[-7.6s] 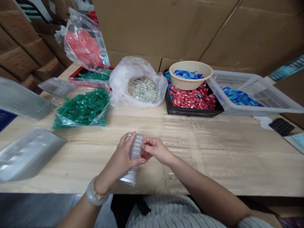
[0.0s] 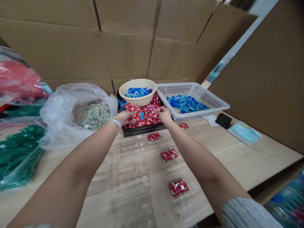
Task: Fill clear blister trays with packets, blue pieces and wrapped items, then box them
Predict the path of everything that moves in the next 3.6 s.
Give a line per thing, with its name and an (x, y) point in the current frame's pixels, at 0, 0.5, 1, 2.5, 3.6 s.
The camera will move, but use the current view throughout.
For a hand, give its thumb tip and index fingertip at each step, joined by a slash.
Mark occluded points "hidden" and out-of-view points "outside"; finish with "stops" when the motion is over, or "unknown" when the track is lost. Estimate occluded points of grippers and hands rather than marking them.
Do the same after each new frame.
bunch of red packets: (133, 116) (136, 104) (126, 114) (44, 224) (135, 116)
right hand: (159, 110)/(158, 108) (156, 105)/(156, 97) (142, 118)/(144, 119) (77, 178)/(84, 175) (156, 105)/(157, 106)

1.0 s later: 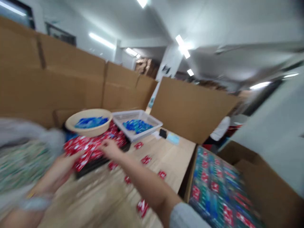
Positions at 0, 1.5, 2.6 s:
bunch of red packets: (82, 149) hidden (93, 149)
right hand: (100, 149)/(102, 150) outside (113, 135)/(114, 135)

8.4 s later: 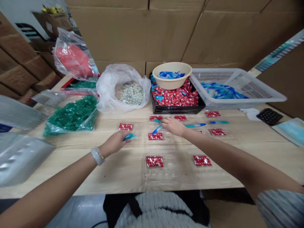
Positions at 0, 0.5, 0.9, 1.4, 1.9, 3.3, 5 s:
bunch of blue pens: (128, 137) (131, 136) (154, 147) hidden hidden hidden hidden
blue and teal pen: (157, 130) (156, 130) (159, 137) (163, 147) stops
blue and teal pen: hidden hidden hidden (225, 177) (210, 177) stops
blue and teal pen: hidden hidden hidden (169, 182) (173, 177) hidden hidden
left hand: (130, 139)/(132, 136) (131, 136)/(134, 134) (161, 138)/(164, 133) (169, 191)/(175, 184) (182, 191)/(188, 175) (190, 124)/(193, 125) unknown
right hand: (164, 127)/(160, 125) (168, 131)/(163, 128) (166, 152)/(163, 144) (237, 184)/(227, 175) (212, 165)/(212, 149) (201, 92)/(202, 94) (272, 141)/(271, 143)

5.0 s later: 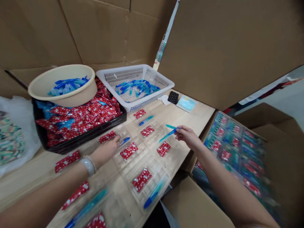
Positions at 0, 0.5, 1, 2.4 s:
blue and teal pen: (168, 135) (163, 133) (156, 137) (156, 137)
blue and teal pen: (172, 127) (169, 127) (190, 141) (171, 143)
right hand: (176, 130)/(176, 130) (172, 128)/(173, 129) (200, 143)/(197, 139) (117, 144)/(118, 145)

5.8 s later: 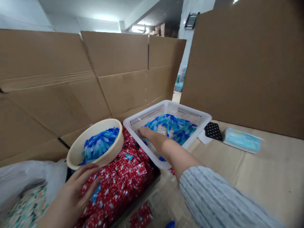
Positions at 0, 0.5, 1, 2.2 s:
white plastic basket: (167, 130) (167, 130) (167, 130) (174, 122)

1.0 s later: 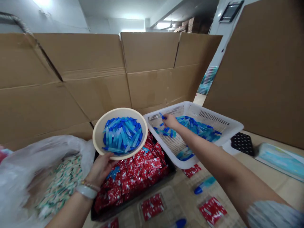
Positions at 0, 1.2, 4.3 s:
white plastic basket: (191, 131) (197, 123) (204, 128)
left hand: (114, 154)/(112, 146) (185, 169)/(186, 168) outside
right hand: (160, 121)/(157, 120) (237, 125)/(239, 121) (134, 118)/(132, 108)

